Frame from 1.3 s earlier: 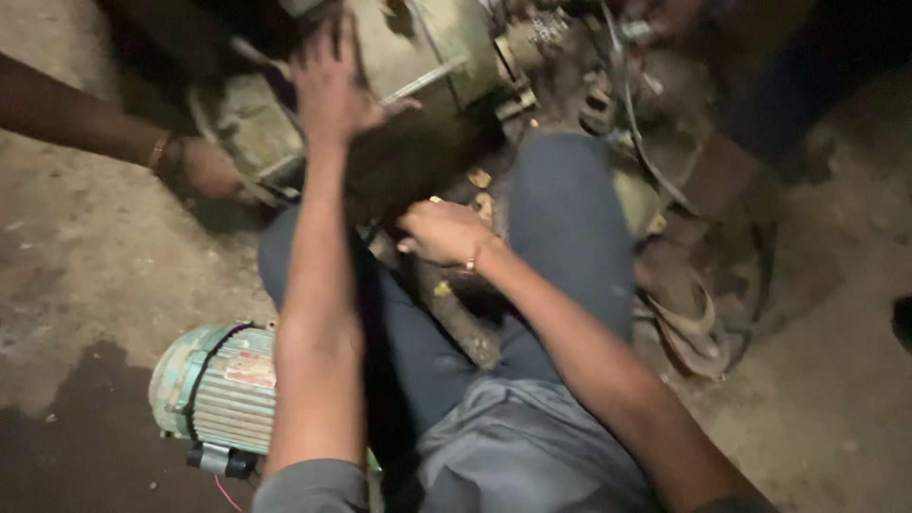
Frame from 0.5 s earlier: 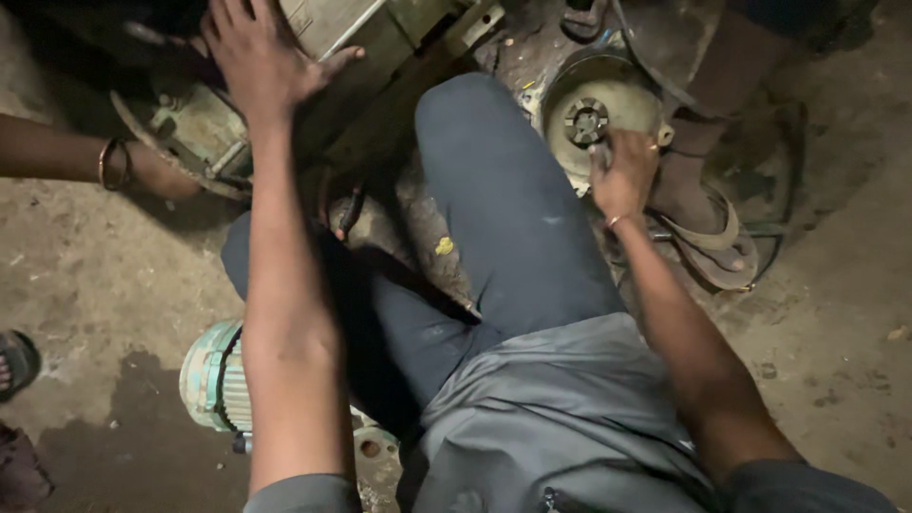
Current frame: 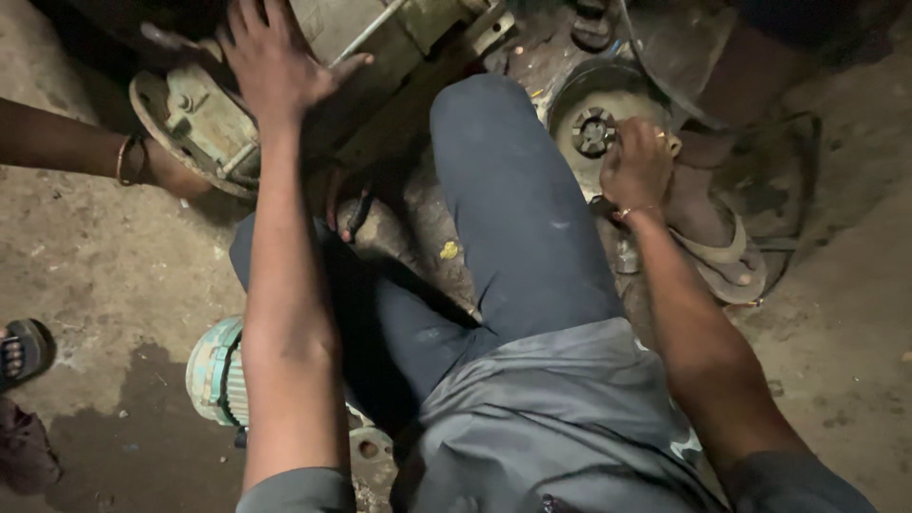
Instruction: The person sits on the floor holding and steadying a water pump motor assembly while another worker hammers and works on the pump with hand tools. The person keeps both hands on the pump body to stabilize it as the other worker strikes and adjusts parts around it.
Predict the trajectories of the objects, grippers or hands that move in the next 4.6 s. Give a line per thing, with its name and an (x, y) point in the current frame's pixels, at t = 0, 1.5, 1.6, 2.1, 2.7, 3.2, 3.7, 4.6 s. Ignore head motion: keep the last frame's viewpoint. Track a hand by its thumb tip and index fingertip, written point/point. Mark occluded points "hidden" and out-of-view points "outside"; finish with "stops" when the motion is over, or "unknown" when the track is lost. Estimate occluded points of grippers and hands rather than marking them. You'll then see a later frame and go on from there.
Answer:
large pale green pump motor: (328, 64) (306, 43) (307, 45) (304, 39) (312, 26) (312, 28) (315, 30) (316, 20)
left hand: (367, 59)/outside (378, 49)/outside (377, 51)/outside (373, 46)/outside (382, 37)/outside stops
right hand: (607, 142)/(612, 110) (608, 126)/(610, 111) (606, 128)/(607, 114) (614, 107)/(618, 105) (621, 106)/(627, 105) (618, 109)/(624, 108) (617, 106)/(624, 111) (621, 101)/(625, 106)

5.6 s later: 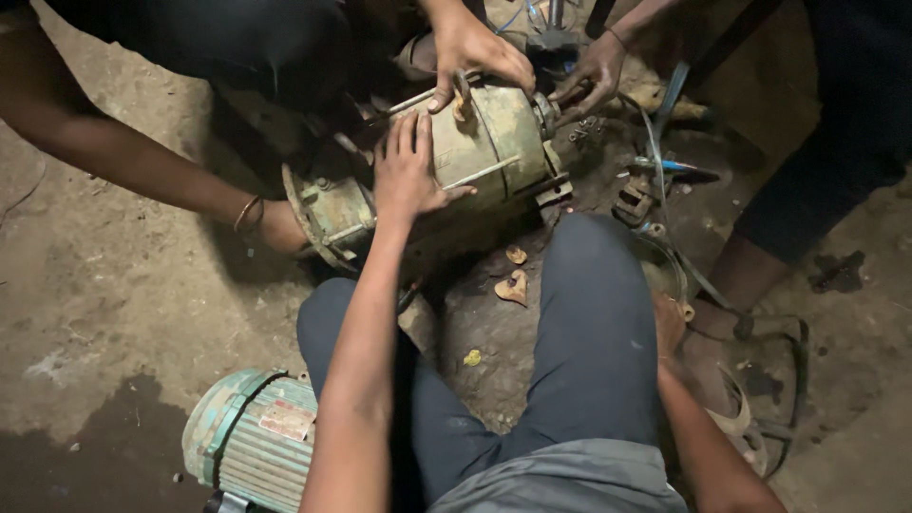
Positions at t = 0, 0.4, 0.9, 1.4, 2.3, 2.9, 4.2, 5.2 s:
right hand: (621, 301)/(623, 298) (625, 299)/(627, 294) (637, 288)/(643, 280) (625, 292)/(630, 288) (622, 291)/(627, 289) (624, 295)/(629, 292) (624, 294)/(629, 294) (616, 302)/(621, 304)

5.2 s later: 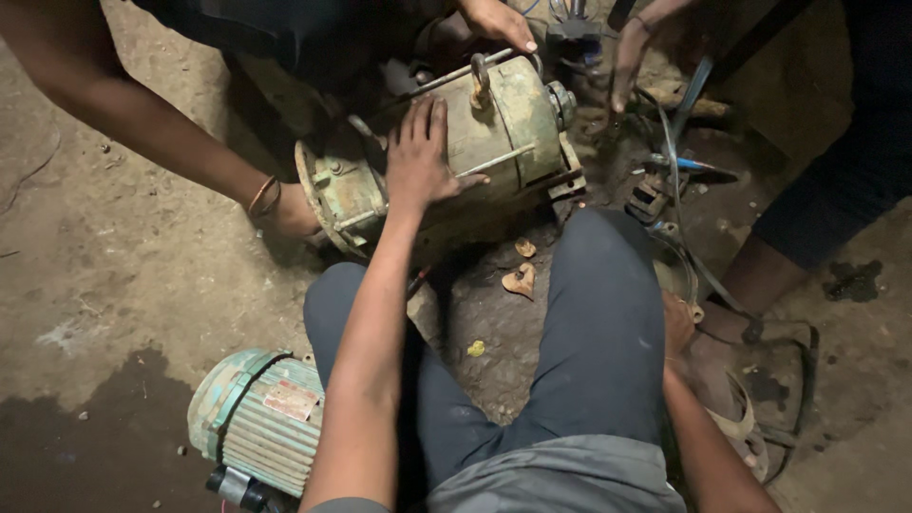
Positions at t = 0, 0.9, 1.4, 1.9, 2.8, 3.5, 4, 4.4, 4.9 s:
right hand: (627, 305)/(632, 307) (636, 295)/(642, 298) (651, 285)/(656, 290) (657, 284)/(660, 287) (657, 287)/(661, 290) (656, 290)/(660, 284) (649, 292)/(656, 288) (634, 297)/(641, 292) (629, 295)/(640, 290)

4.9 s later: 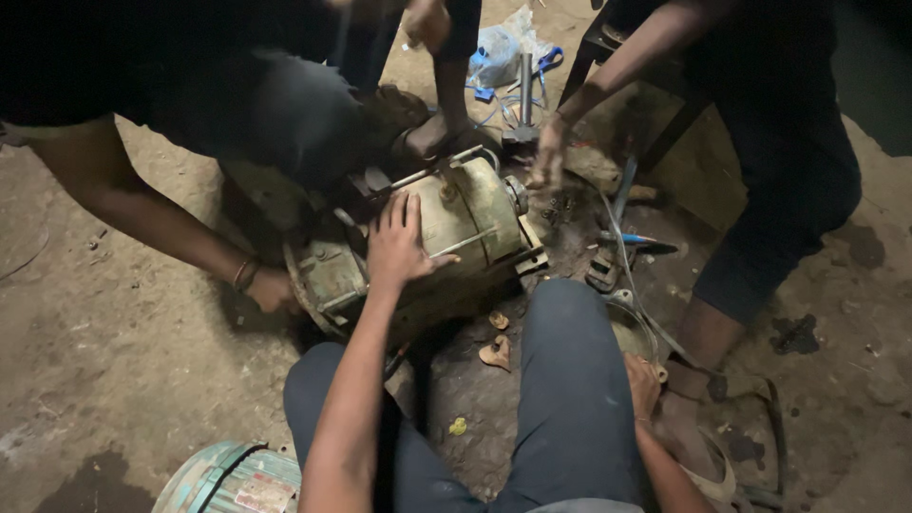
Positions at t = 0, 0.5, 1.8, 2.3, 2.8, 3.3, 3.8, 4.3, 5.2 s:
large pale green pump motor: (413, 244) (409, 251) (390, 274) (378, 279) (367, 285) (378, 285) (389, 279) (397, 280) (399, 278)
left hand: (453, 263)/(410, 194) (450, 268)/(406, 198) (435, 282)/(389, 214) (423, 289)/(374, 218) (418, 293)/(366, 227) (424, 294)/(374, 224) (431, 289)/(385, 222) (446, 290)/(394, 217) (450, 298)/(398, 224)
right hand: (590, 362)/(599, 356) (631, 328)/(632, 329) outside/(865, 506) outside outside outside/(426, 463) (426, 483)/(487, 352) (523, 489)/(605, 379) (590, 217)/(554, 248)

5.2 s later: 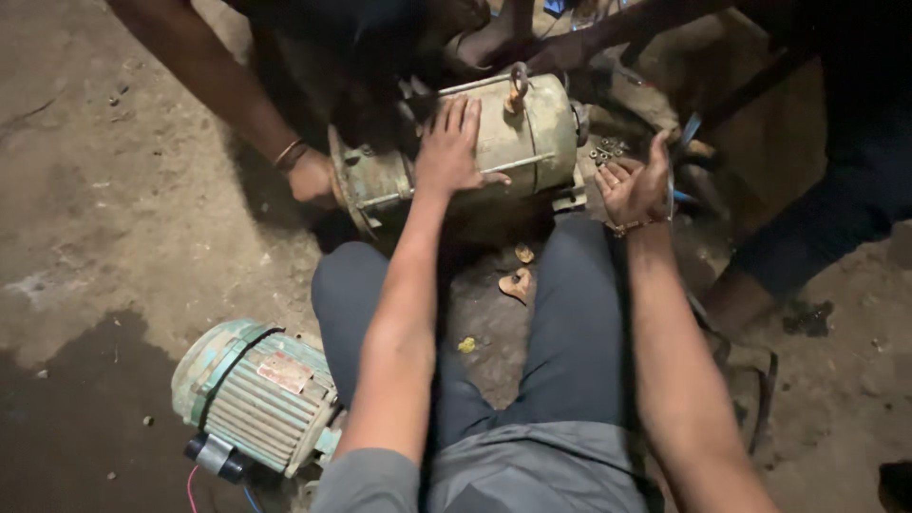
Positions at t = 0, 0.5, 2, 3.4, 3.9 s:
large pale green pump motor: (463, 154) (468, 145) (496, 141) (491, 142) (485, 142)
left hand: (508, 184)/(473, 98) (506, 171)/(476, 86) (519, 167)/(497, 82) (514, 168)/(492, 85) (518, 169)/(491, 86)
right hand: (672, 120)/(614, 156) (587, 211)/(580, 243) (500, 252)/(501, 274) (502, 251)/(493, 260) (476, 268)/(477, 271)

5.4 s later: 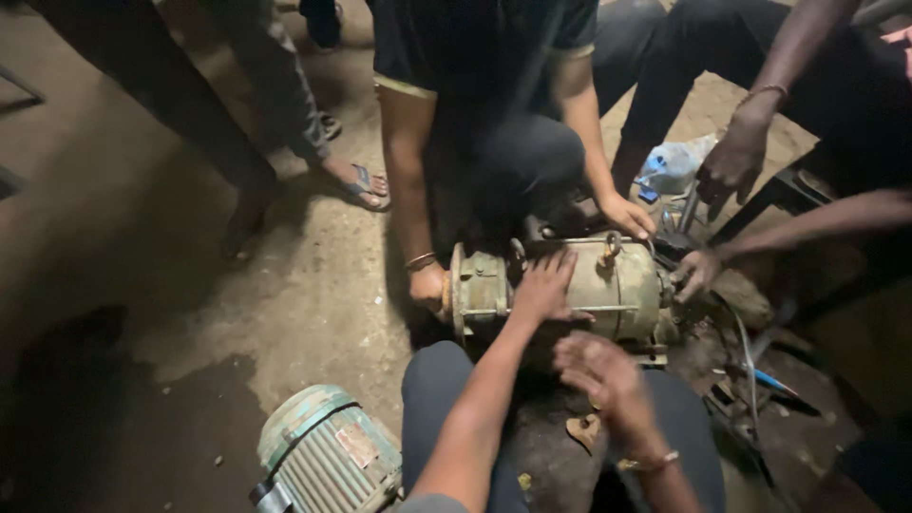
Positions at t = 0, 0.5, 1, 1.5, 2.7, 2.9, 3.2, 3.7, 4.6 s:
large pale green pump motor: (563, 296) (570, 300) (576, 298) (577, 280) (577, 265) (574, 265) (574, 259) (580, 258) (611, 248)
left hand: (589, 316)/(577, 242) (609, 323)/(587, 237) (589, 278)/(594, 238) (591, 265)/(590, 228) (621, 271)/(609, 230) (614, 260)/(610, 225) (597, 244)/(588, 227) (608, 237)/(588, 216) (628, 224)/(605, 214)
right hand: (594, 347)/(570, 339) (897, 277)/(783, 214) (710, 228)/(665, 214) (603, 290)/(578, 296) (686, 350)/(659, 346) (652, 297)/(651, 290) (606, 285)/(631, 267) (610, 273)/(638, 301) (634, 273)/(664, 294)

